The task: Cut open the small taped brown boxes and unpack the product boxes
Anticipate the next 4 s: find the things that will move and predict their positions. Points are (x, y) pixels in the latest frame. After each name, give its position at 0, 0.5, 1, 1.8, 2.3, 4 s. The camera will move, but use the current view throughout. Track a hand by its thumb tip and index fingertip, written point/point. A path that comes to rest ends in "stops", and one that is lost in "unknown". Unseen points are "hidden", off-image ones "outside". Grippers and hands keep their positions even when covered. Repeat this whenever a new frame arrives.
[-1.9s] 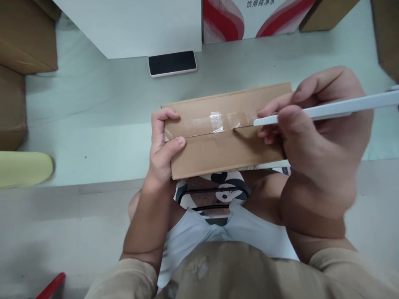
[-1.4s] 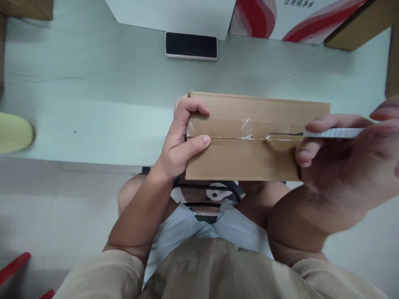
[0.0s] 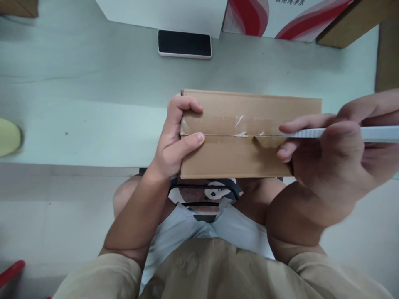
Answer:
taped brown cardboard box: (247, 135) (247, 136) (249, 136) (249, 135) (248, 135) (241, 128)
white utility knife: (343, 134) (349, 124) (366, 133) (371, 131) (380, 137) hidden
left hand: (203, 140)/(197, 112) (202, 139)/(197, 112) (201, 139)/(195, 111) (205, 143)/(198, 110) (204, 142)/(196, 110) (188, 114)/(161, 102)
right hand: (341, 117)/(341, 125) (328, 109)/(342, 119) (346, 120)/(356, 133) (356, 121)/(375, 128) (373, 125)/(391, 133) (293, 115)/(292, 115)

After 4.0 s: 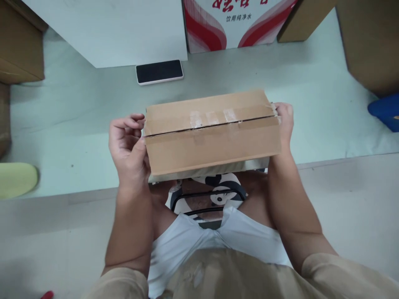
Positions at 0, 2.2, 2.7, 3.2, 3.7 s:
taped brown cardboard box: (212, 135) (216, 149) (219, 143) (228, 146) hidden
right hand: (263, 113)/(263, 113) (280, 168)/(260, 173) (299, 165)/(266, 172) (314, 201)/(273, 169) (305, 198)/(261, 164)

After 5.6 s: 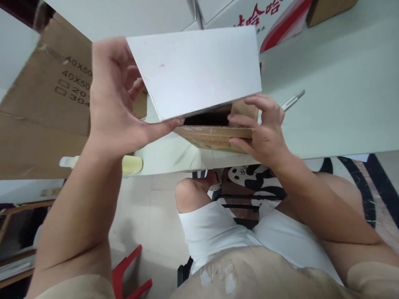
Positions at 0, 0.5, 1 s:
taped brown cardboard box: (218, 133) (203, 130) (187, 127)
white Super Meal product box: (199, 75) (209, 145) (216, 200)

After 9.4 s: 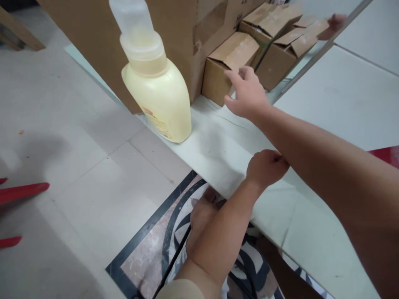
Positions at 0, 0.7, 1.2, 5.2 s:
white utility knife: (395, 266) (395, 266) (395, 266) outside
narrow taped brown cardboard box: (228, 68) (248, 95) (346, 192) outside
left hand: (287, 161)/(274, 169) (264, 140)/(256, 158) (322, 169)/(316, 150) (391, 258)/(381, 229)
right hand: (226, 98)/(225, 76) (268, 132)/(270, 112) (378, 274)/outside outside

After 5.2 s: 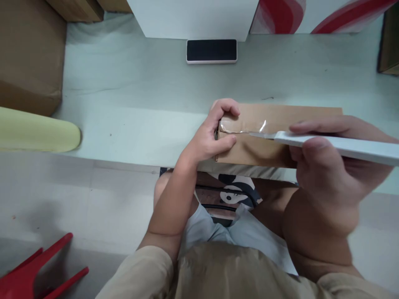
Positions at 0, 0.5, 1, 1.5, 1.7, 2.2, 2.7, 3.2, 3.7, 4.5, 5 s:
white utility knife: (340, 146) (328, 156) (331, 144) (341, 143) (348, 144) (360, 142) (364, 143) (390, 143) outside outside outside
narrow taped brown cardboard box: (279, 135) (279, 136) (279, 135) (281, 136) (282, 137) (283, 137) (282, 137) (282, 136) (282, 136) (323, 137) (323, 137)
left hand: (238, 142)/(239, 117) (239, 142)/(238, 118) (239, 143)/(238, 118) (240, 144)/(239, 121) (240, 143)/(239, 120) (240, 142)/(240, 118) (240, 144)/(239, 119) (239, 141)/(239, 118) (239, 144)/(237, 116) (265, 180)/(273, 118) (296, 174)/(282, 159)
right hand: (305, 135)/(287, 135) (267, 144)/(270, 144) (281, 129)/(275, 139) (286, 131)/(282, 138) (300, 127)/(295, 141) (314, 129)/(306, 142) (318, 130)/(309, 132) (326, 129)/(320, 142) (355, 128)/(349, 139) outside (397, 168)/(391, 178)

